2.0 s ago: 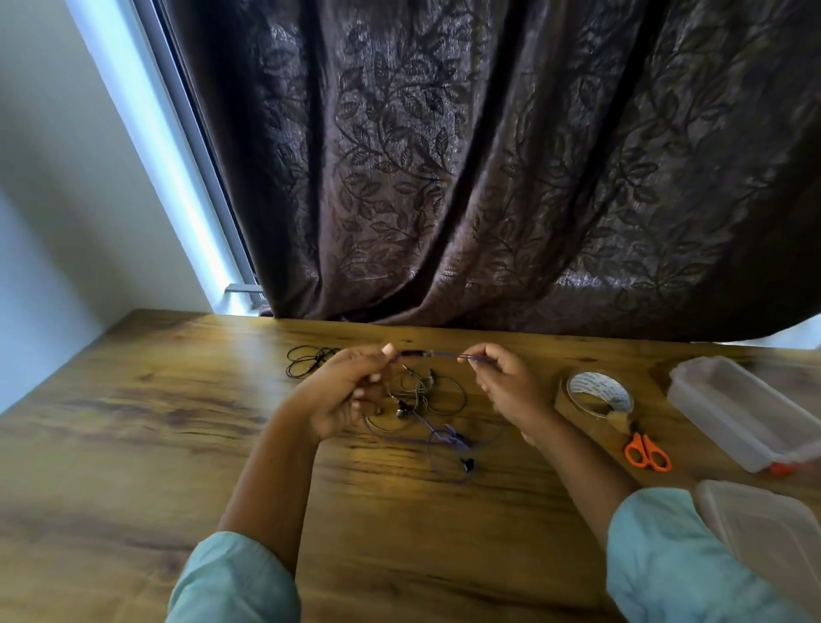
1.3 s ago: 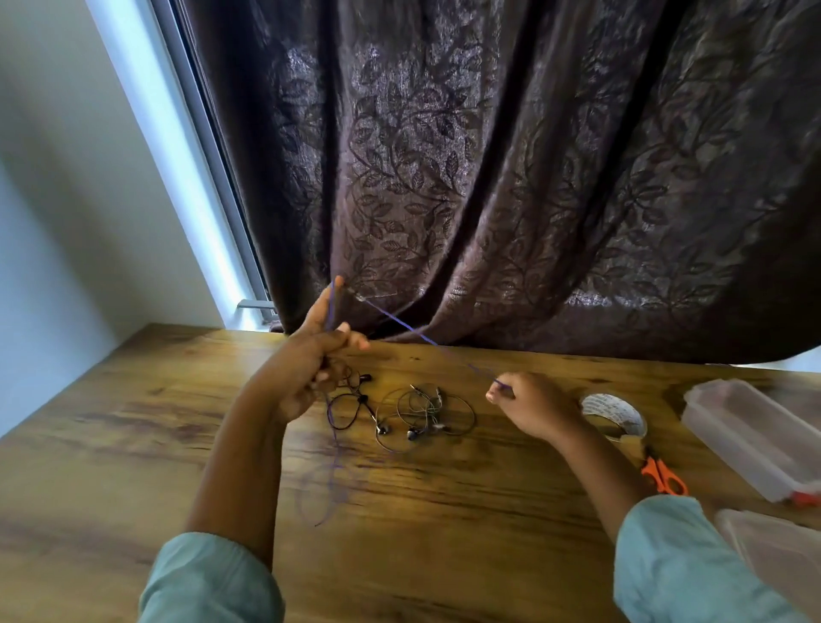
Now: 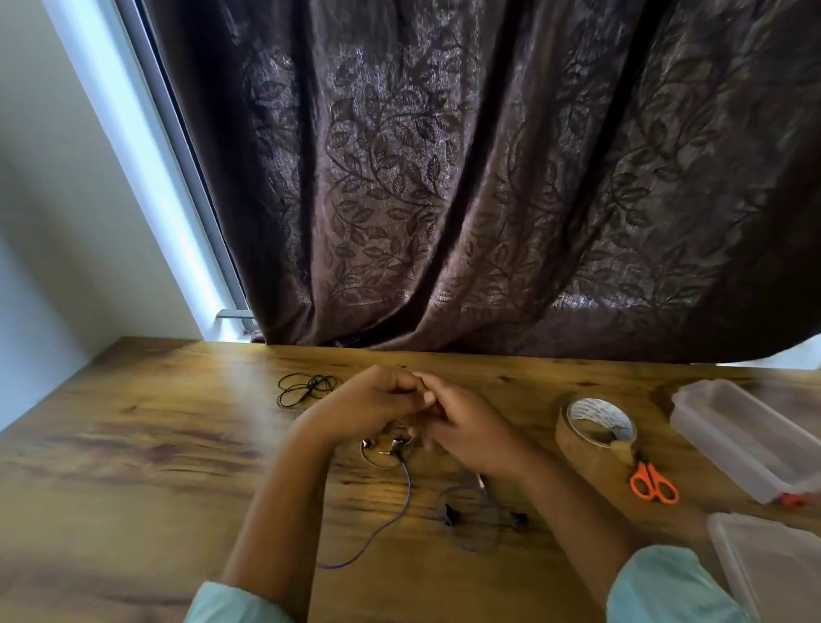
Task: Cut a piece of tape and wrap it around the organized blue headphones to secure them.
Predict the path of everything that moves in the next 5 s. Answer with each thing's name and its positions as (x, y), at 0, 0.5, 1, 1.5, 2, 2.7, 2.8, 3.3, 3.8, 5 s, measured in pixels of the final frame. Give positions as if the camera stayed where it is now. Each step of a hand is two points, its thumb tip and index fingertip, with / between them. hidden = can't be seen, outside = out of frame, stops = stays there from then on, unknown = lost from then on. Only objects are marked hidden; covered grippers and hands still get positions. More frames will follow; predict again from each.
blue earphones: (430, 488) (431, 499) (461, 489) (462, 474) (459, 498) (401, 461) (418, 462) (410, 437) (410, 447) (425, 435)
left hand: (434, 396)/(441, 415) (423, 408)/(422, 431) (410, 407)/(419, 420) (389, 418)/(393, 438) (376, 403)/(386, 381) (365, 380)/(376, 357) (373, 392)/(386, 381) (406, 399)/(434, 381) (380, 398)/(400, 397) (425, 418)/(450, 413)
right hand: (407, 415)/(389, 383) (394, 438)/(384, 377) (466, 408)/(448, 357) (458, 382)/(447, 399) (413, 454)/(425, 479) (403, 482)/(418, 516) (416, 471)/(434, 502) (421, 396)/(422, 421) (428, 459)/(447, 487) (427, 381)/(430, 395)

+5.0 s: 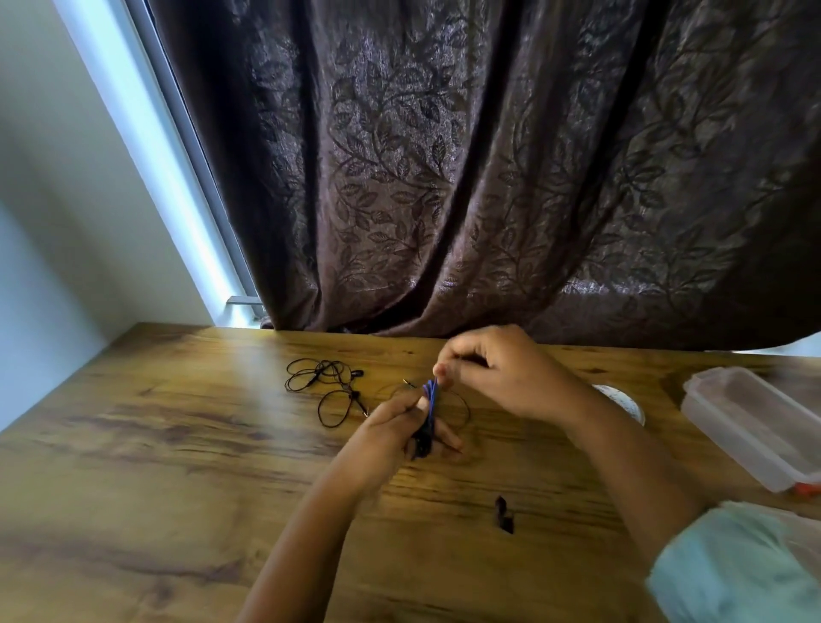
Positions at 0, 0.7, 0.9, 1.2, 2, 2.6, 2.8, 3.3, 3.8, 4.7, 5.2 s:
blue earphones: (426, 417) (390, 395) (389, 388) (427, 418) (433, 407) (452, 425) (474, 437) (515, 443) (515, 442) (509, 449) (507, 447)
small piece of brown tape: (628, 438) (628, 438) (628, 438) (628, 438) (628, 438) (628, 438) (628, 438) (629, 432) (621, 413) (521, 396) (515, 393)
left hand: (426, 401)/(452, 397) (382, 360)/(395, 337) (398, 391)/(414, 382) (429, 398)/(455, 394) (419, 382)/(447, 374) (449, 383)/(457, 404) (466, 397)/(476, 417) (508, 401)/(512, 422) (509, 401)/(515, 426) (511, 385)/(529, 413) (513, 401)/(524, 419)
right hand: (429, 364)/(431, 378) (403, 451)/(398, 475) (417, 440)/(422, 461) (426, 369)/(427, 373) (436, 375)/(417, 385) (461, 399)/(447, 412) (497, 409)/(481, 411) (618, 442)/(610, 424) (623, 403)/(610, 402) (517, 413)/(512, 392) (515, 408)/(507, 391)

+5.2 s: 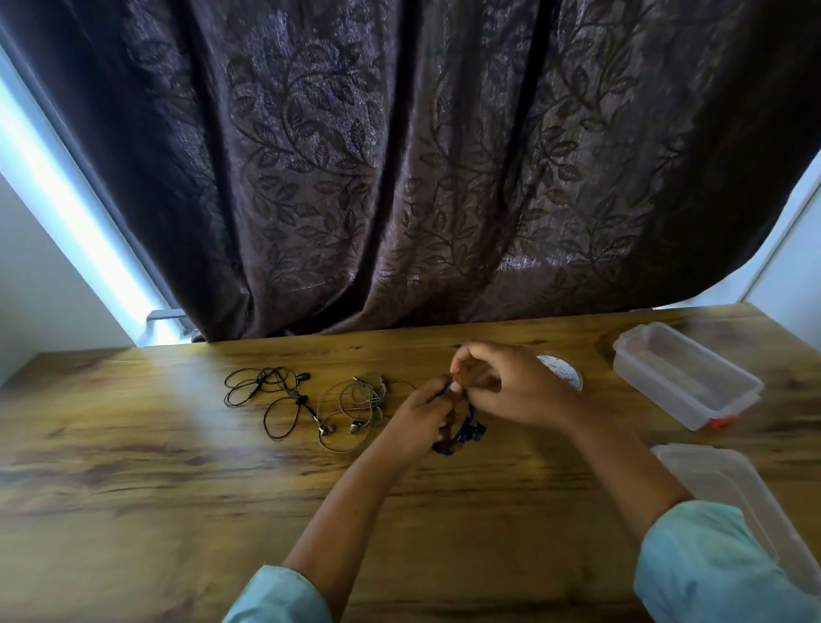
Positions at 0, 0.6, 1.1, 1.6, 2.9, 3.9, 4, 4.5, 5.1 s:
blue earphones: (457, 432) (457, 427) (448, 408) (440, 402) (445, 393) (435, 391) (434, 392) stops
small piece of brown tape: (458, 378) (453, 374) (464, 366) (457, 374) (453, 367) hidden hidden (442, 360) (435, 358)
left hand: (459, 385)/(470, 401) (450, 377)/(468, 392) (433, 375)/(440, 399) (432, 369)/(449, 391) (437, 363)/(449, 386) (456, 365)/(445, 361) (451, 364)/(445, 360) (439, 366)/(439, 353) (444, 371)/(428, 352)
right hand: (461, 391)/(451, 376) (455, 398)/(441, 363) (467, 359)/(454, 354) (454, 370)/(453, 366) (449, 369)/(456, 356) (450, 369)/(442, 353) (448, 369)/(440, 356) (434, 370)/(430, 348) (437, 354)/(427, 340)

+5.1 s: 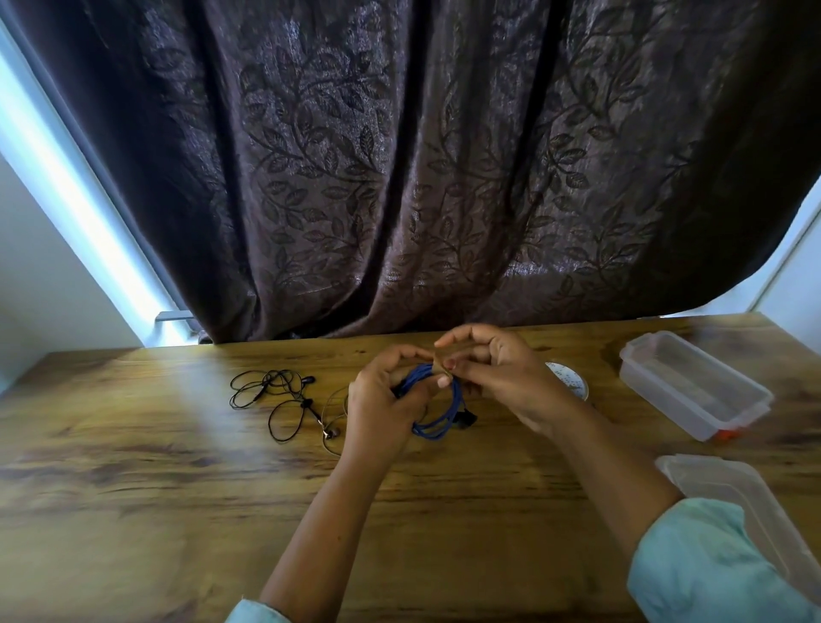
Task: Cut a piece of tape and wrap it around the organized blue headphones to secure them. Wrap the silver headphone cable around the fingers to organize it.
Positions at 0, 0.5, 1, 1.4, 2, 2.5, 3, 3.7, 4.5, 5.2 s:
blue earphones: (434, 401) (431, 397) (422, 394) (425, 395) (437, 409) (464, 419) (466, 416) (488, 424) (521, 439) (484, 436)
small piece of brown tape: (441, 365) (438, 361) (432, 365) (429, 363) (437, 378) (459, 391) (467, 403) (479, 400) (484, 408) (488, 415)
left hand: (450, 377)/(434, 358) (440, 372)/(438, 354) (429, 367)/(428, 354) (432, 367)/(429, 359) (431, 379)/(432, 372) (451, 404)/(448, 408) (454, 416)/(449, 412) (466, 413)/(462, 407) (396, 419)/(402, 410) (352, 434)/(340, 411)
right hand: (443, 360)/(433, 346) (441, 354)/(437, 337) (436, 369)/(423, 325) (437, 369)/(429, 347) (439, 382)/(442, 375) (466, 388)/(465, 389) (482, 399)/(479, 391) (498, 407)/(489, 391) (452, 405)/(439, 384) (401, 435)/(376, 444)

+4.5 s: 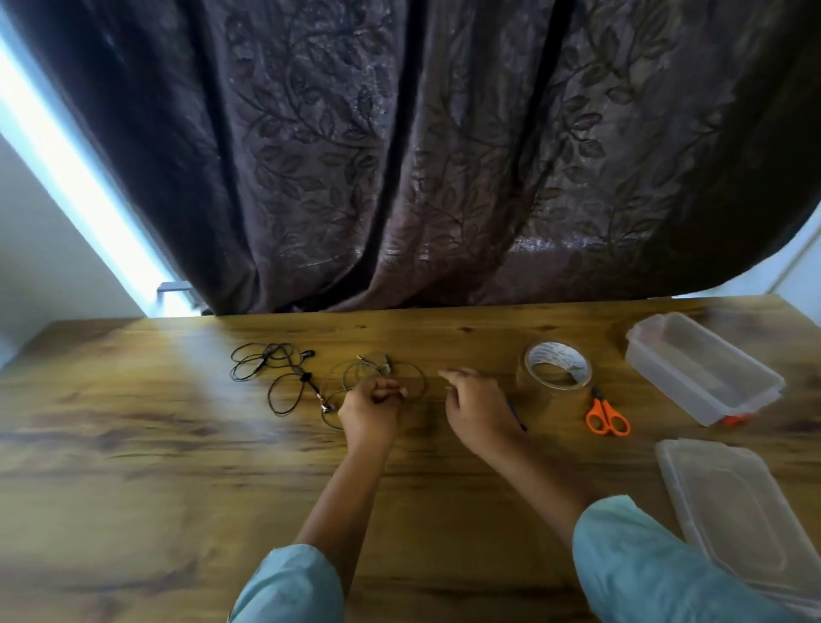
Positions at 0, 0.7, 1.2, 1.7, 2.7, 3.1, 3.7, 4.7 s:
blue earphones: (517, 421) (477, 420) stops
silver earphones: (372, 383) (357, 405) (380, 419) (384, 424) (362, 389) (339, 383) (339, 412) (336, 369)
left hand: (394, 395)/(400, 387) (350, 409)/(339, 386) (359, 428)/(361, 412) (371, 398)/(360, 408) (340, 395)/(340, 375) (320, 391)/(257, 376) (312, 434)/(321, 430) (271, 322)/(322, 332)
right hand: (451, 383)/(439, 361) (398, 412)/(374, 420) (414, 406)/(397, 383) (409, 409)/(392, 408) (396, 353)/(386, 355) (420, 310)/(410, 324) (420, 311)/(415, 323) (395, 373)/(397, 388)

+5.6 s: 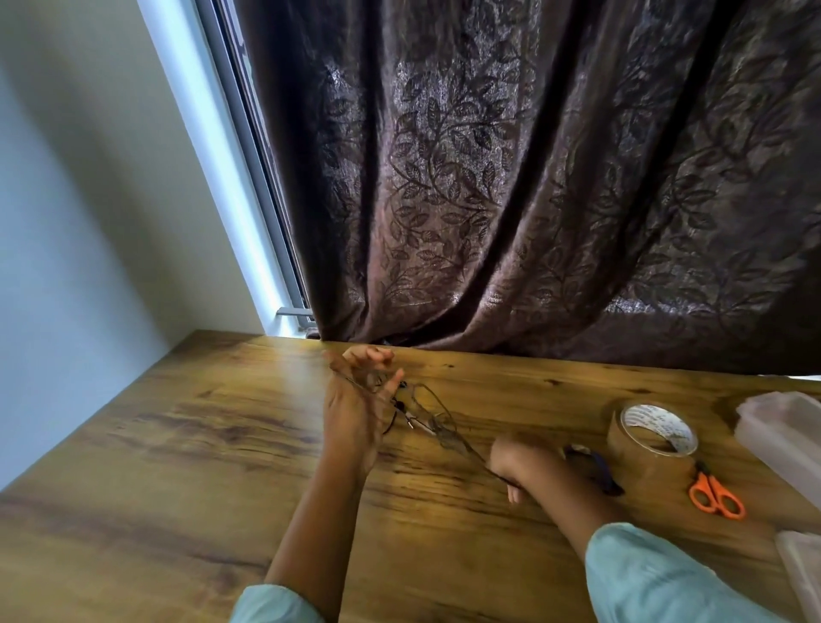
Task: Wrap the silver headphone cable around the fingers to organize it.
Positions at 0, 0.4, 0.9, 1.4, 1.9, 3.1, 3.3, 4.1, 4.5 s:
silver earphones: (426, 417) (415, 450) (431, 424) (414, 418) (416, 426) (419, 429) (431, 414) (422, 420) (418, 436)
left hand: (337, 349)/(385, 360) (325, 365)/(425, 379) (410, 398)/(409, 408) (372, 366)/(401, 426) (407, 407)/(416, 415) (420, 407)/(420, 406) (422, 403)/(420, 413) (409, 413)/(413, 411) (406, 398)/(415, 411)
right hand: (493, 460)/(506, 492) (423, 459)/(419, 418) (472, 353)/(437, 399) (463, 376)/(455, 413) (440, 401)/(429, 377) (435, 393)/(437, 393) (446, 376)/(439, 388) (460, 377)/(465, 361) (433, 432)/(429, 419)

